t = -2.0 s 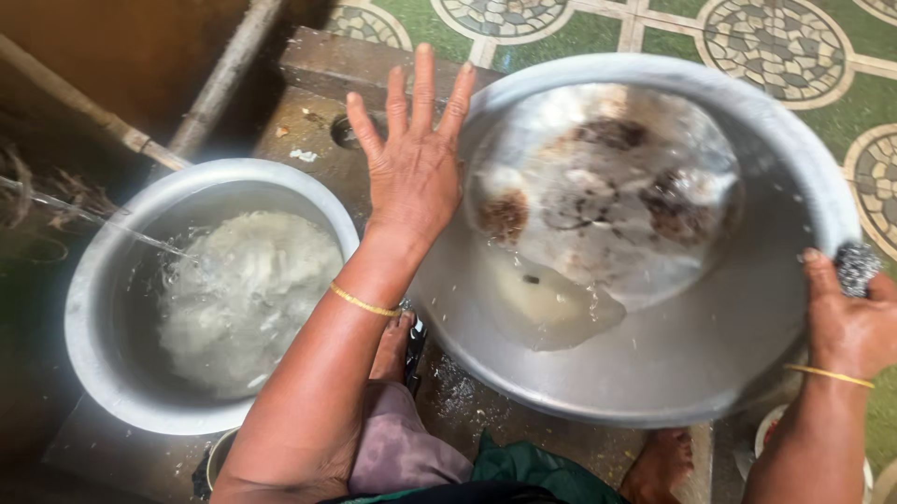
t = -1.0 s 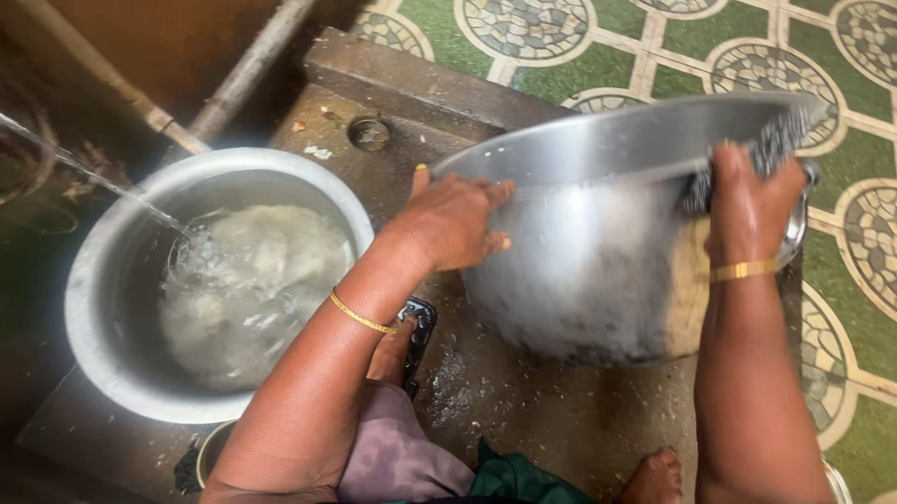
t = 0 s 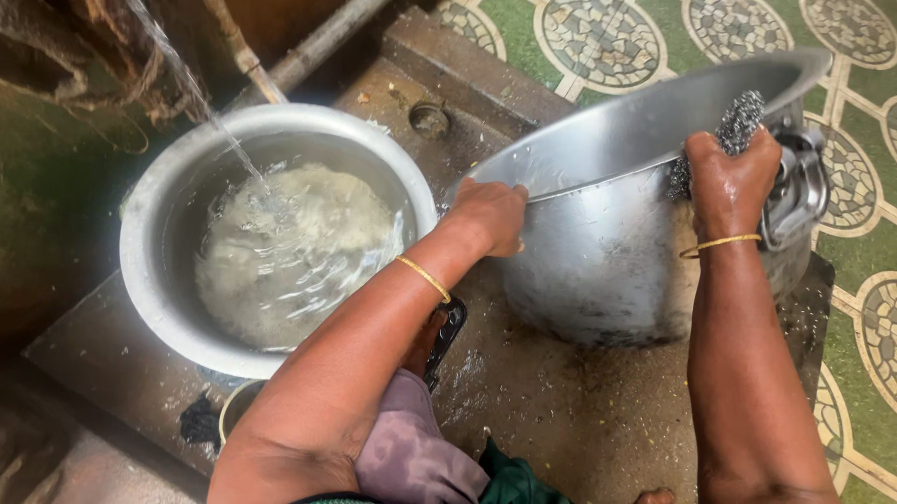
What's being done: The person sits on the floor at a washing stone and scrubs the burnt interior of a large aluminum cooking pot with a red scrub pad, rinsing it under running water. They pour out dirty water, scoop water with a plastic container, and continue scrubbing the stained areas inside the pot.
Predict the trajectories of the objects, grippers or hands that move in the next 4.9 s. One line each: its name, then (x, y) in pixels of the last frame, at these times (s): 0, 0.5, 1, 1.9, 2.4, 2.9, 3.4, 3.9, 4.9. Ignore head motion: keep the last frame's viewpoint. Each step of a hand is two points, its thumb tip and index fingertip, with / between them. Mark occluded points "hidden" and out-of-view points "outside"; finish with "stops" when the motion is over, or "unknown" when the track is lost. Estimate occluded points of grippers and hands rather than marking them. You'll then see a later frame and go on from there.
large aluminum pot with burnt bottom: (648, 203) (626, 163) (605, 145) (579, 132) (551, 139) (554, 138) (565, 148) (594, 163) (710, 256)
steel wool scrubber: (737, 123) (629, 52) (563, 70) (470, 47) (397, 86) (474, 95) (530, 151) (622, 244) (699, 428)
left hand: (514, 243)/(512, 204) (480, 238)/(479, 212) (483, 278)/(488, 255) (513, 343)/(505, 334) (519, 357)/(512, 342) (510, 357)/(501, 341) (493, 339)/(479, 323) (446, 252)/(443, 220) (627, 197)/(659, 132)
right hand: (702, 135)/(706, 125) (608, 79)/(642, 74) (555, 96)/(576, 48) (478, 70)/(479, 30) (413, 112)/(402, 45) (483, 122)/(467, 61) (512, 167)/(518, 99) (604, 248)/(631, 183) (690, 405)/(726, 410)

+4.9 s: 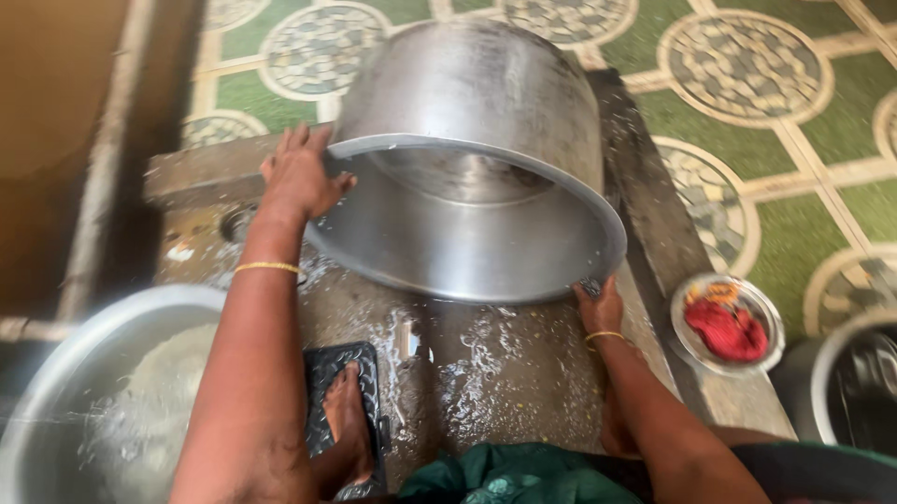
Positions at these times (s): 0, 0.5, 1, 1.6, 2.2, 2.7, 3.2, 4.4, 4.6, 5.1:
large aluminum pot with burnt bottom: (465, 168) (487, 201) (494, 242) (504, 253) (482, 247) (475, 212) (468, 198) (466, 200) (464, 204) (470, 197)
steel wool scrubber: (590, 288) (615, 294) (644, 279) (694, 300) (716, 221) hidden hidden hidden hidden hidden
red and orange scrub pad: (725, 325) (725, 325) (725, 325) (741, 330) (679, 246) (517, 289) (488, 278) (446, 320) (556, 219) (511, 280)
left hand: (353, 184)/(327, 122) (382, 213)/(369, 202) (410, 212)/(390, 198) (430, 225)/(407, 217) (404, 223)/(380, 209) (375, 218)/(372, 179) (381, 224)/(381, 180) (380, 235)/(387, 188) (374, 252)/(381, 205) (396, 238)/(389, 206)
right hand: (570, 277)/(598, 258) (595, 275)/(611, 276) (621, 268)/(648, 264) (669, 299)/(718, 286) (692, 230)/(695, 227) (488, 300)/(498, 281) (470, 278)/(476, 266) (438, 316)/(432, 303) (564, 255)/(554, 239) (377, 289)/(378, 265)

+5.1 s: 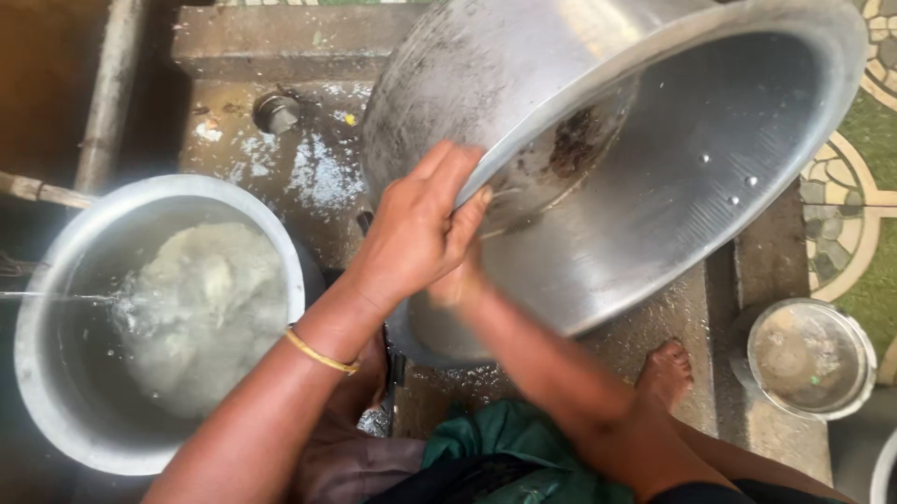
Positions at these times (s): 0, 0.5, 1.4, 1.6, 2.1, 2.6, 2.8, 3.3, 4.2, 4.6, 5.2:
large aluminum pot with burnt bottom: (596, 168) (579, 175) (585, 194) (572, 196) (564, 194) (576, 180) (575, 191) (516, 188) (564, 199) (568, 199) (550, 195)
red and orange scrub pad: (571, 246) (501, 304) (443, 325) (431, 322) (577, 273) (431, 329) (451, 334) (438, 302) (615, 222) (473, 292) (695, 122)
left hand: (479, 198)/(482, 156) (447, 166)/(435, 133) (427, 164)/(429, 124) (419, 154)/(421, 113) (415, 158)/(415, 126) (481, 230)/(486, 149) (498, 301)/(489, 149) (399, 226)/(388, 112) (441, 233)/(480, 116) (447, 227)/(490, 119) (406, 206)/(428, 99)
right hand: (423, 228)/(428, 200) (475, 312)/(479, 290) (435, 346)/(457, 303) (421, 361)/(446, 309) (547, 289)/(555, 266) (407, 368)/(422, 282) (407, 366)/(423, 296) (448, 301)/(433, 279) (628, 243)/(625, 223) (460, 293)/(452, 277) (703, 158)/(689, 137)

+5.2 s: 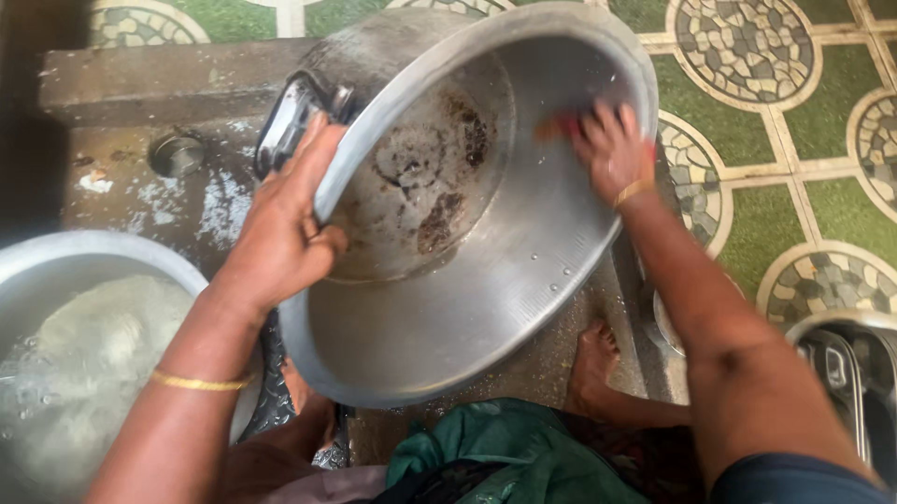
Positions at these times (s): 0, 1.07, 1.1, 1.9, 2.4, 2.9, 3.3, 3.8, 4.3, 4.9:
large aluminum pot with burnt bottom: (460, 203) (460, 200) (459, 199) (409, 219) (422, 206) (413, 210) (415, 212) (420, 223) (429, 211) (423, 218)
red and orange scrub pad: (577, 129) (390, 346) (387, 351) (377, 357) (461, 239) (470, 268) (592, 143) (533, 206) (466, 219) (508, 138)
left hand: (327, 230)/(333, 127) (398, 232)/(389, 121) (404, 235)/(387, 122) (365, 243)/(362, 115) (320, 230)/(327, 121) (327, 212)/(332, 95) (335, 215)/(332, 102) (343, 225)/(348, 113) (281, 255)/(290, 151) (293, 250)/(291, 144)
right hand: (589, 158)/(576, 142) (360, 408)/(356, 325) (362, 407)/(355, 328) (365, 373)/(345, 341) (455, 258)/(451, 229) (460, 268)/(454, 252) (583, 177)/(559, 155) (542, 216)/(525, 187) (461, 233)/(459, 211) (529, 117)/(517, 111)

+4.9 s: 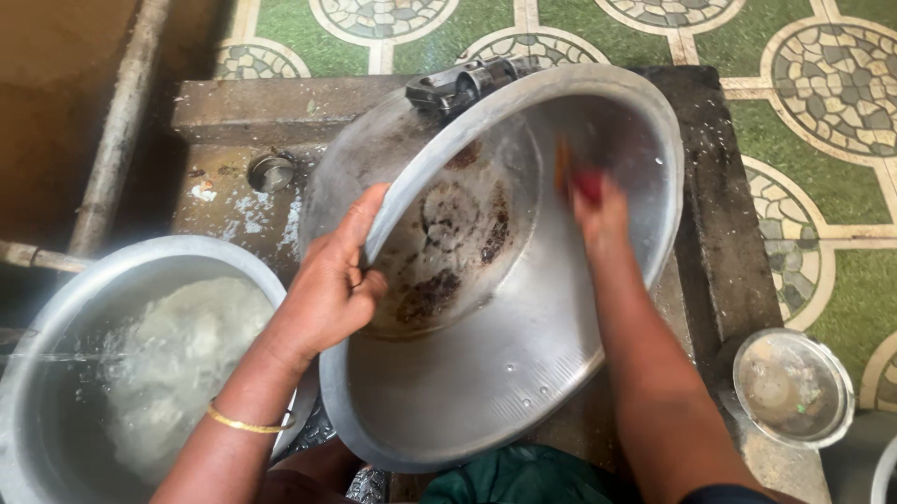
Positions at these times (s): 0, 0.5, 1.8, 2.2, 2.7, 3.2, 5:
red and orange scrub pad: (582, 179) (465, 168) (425, 257) (432, 206) (457, 319) (409, 282) (510, 258)
left hand: (367, 279)/(379, 181) (366, 280)/(387, 186) (357, 291)/(376, 197) (350, 295)/(366, 197) (359, 297)/(376, 200) (354, 292)/(366, 199) (354, 288)/(374, 195)
right hand: (606, 161)/(593, 154) (438, 152)/(439, 143) (420, 269)/(463, 218) (387, 199)/(397, 174) (455, 325)/(465, 298) (392, 288)/(398, 262) (511, 232)/(519, 220)

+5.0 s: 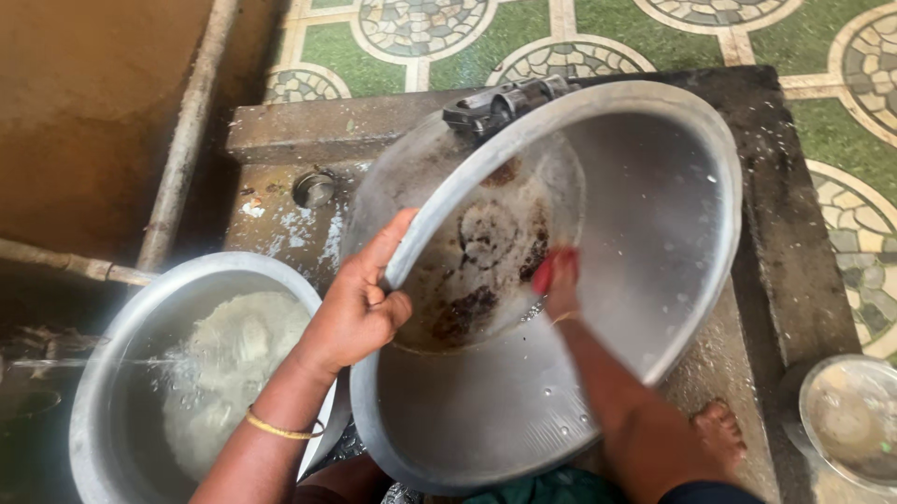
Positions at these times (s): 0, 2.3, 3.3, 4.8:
large aluminum pot with burnt bottom: (540, 283) (534, 309) (568, 293) (603, 274)
red and orange scrub pad: (549, 272) (538, 357) (511, 381) (593, 273)
left hand: (391, 308)/(410, 215) (441, 280)/(452, 184) (566, 299)/(536, 205) (463, 335)/(526, 270)
right hand: (551, 245)/(558, 233) (511, 383)/(493, 361) (481, 433)/(493, 336) (568, 268)/(582, 239)

